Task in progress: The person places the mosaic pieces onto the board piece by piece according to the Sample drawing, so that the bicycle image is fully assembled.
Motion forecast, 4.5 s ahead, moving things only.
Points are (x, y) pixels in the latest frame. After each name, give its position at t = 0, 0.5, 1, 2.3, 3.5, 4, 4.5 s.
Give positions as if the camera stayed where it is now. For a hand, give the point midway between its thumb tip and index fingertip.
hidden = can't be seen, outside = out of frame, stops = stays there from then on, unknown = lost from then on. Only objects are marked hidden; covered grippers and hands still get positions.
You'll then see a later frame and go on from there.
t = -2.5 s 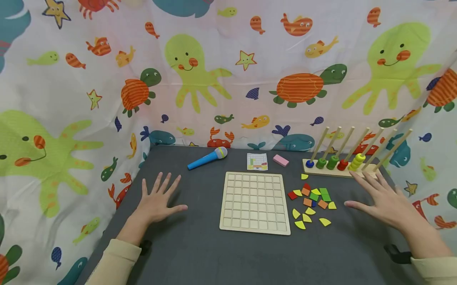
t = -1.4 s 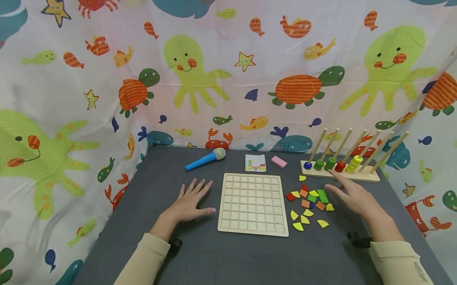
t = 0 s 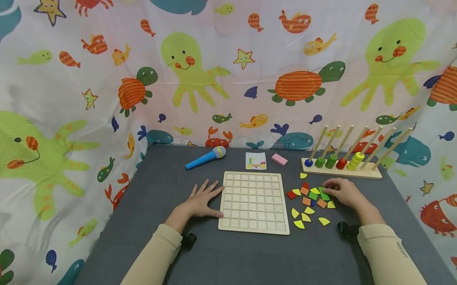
green square mosaic tile: (321, 190) (320, 185) (300, 178) (254, 183) (236, 188) stops
right hand: (323, 188) (322, 183) (301, 175) (256, 181) (238, 186) (237, 187) (243, 183)

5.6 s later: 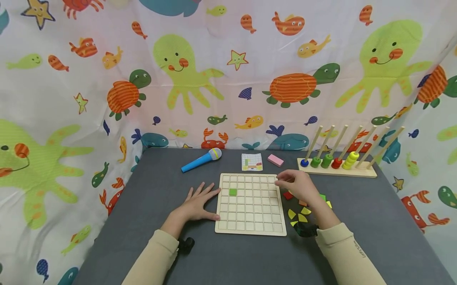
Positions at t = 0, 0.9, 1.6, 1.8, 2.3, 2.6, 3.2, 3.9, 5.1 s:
green square mosaic tile: (323, 197) (323, 197) (323, 197) (323, 197) (321, 197) (322, 197) (309, 185) (287, 184) (256, 191)
right hand: (277, 180) (313, 183) (323, 194) (323, 195) (322, 196) (323, 197) (311, 184) (289, 181) (258, 189)

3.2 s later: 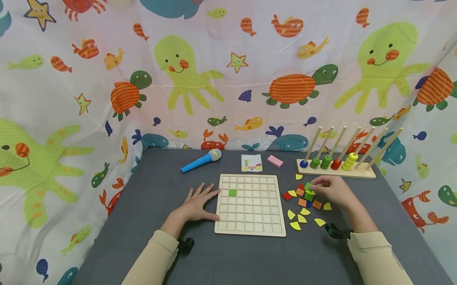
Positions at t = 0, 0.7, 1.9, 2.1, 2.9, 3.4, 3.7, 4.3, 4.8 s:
green square mosaic tile: (308, 186) (287, 184) (255, 191) (249, 194) (235, 199) stops
right hand: (310, 185) (289, 182) (257, 189) (252, 192) (238, 196) (234, 197) (233, 197) (238, 194) (246, 194)

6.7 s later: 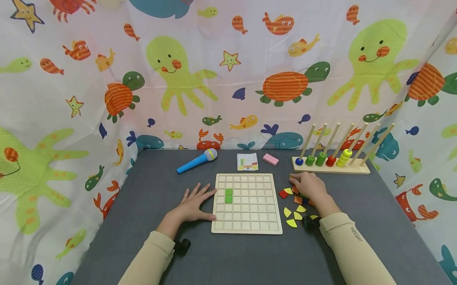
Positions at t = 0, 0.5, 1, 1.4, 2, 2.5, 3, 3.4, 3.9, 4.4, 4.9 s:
yellow quarter-circle mosaic tile: (292, 176) (290, 178) (283, 179) (270, 175) (254, 178) (245, 183) (238, 190) stops
right hand: (291, 177) (291, 178) (284, 178) (271, 174) (256, 177) (245, 183) (239, 187) (237, 190) (238, 192) (240, 189) (257, 186)

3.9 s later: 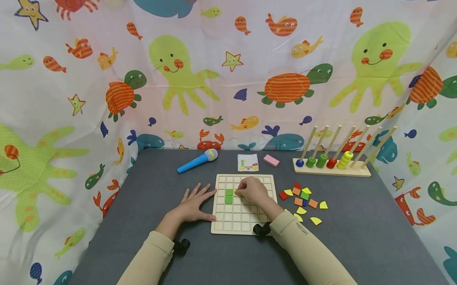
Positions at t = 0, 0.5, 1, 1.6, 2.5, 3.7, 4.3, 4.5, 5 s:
green square mosaic tile: (305, 196) (305, 196) (305, 196) (304, 195) (303, 195) (294, 184) (269, 185) (263, 187) (245, 195)
right hand: (238, 192) (241, 190) (258, 186) (280, 185) (305, 195) (295, 184) (271, 184) (266, 185) (247, 194)

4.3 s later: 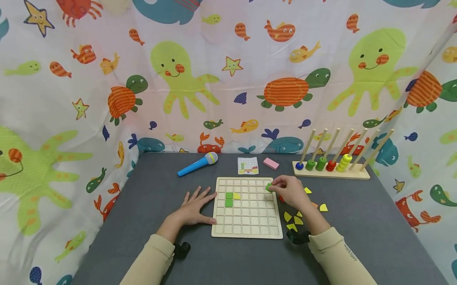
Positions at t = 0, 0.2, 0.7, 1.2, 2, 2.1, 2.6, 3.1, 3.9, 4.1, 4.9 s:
green square mosaic tile: (269, 188) (263, 189) (245, 197) (232, 205) (228, 211) stops
right hand: (271, 186) (266, 188) (247, 196) (235, 203) (230, 207) (230, 208) (233, 205) (251, 203) (278, 200) (282, 203) (286, 215)

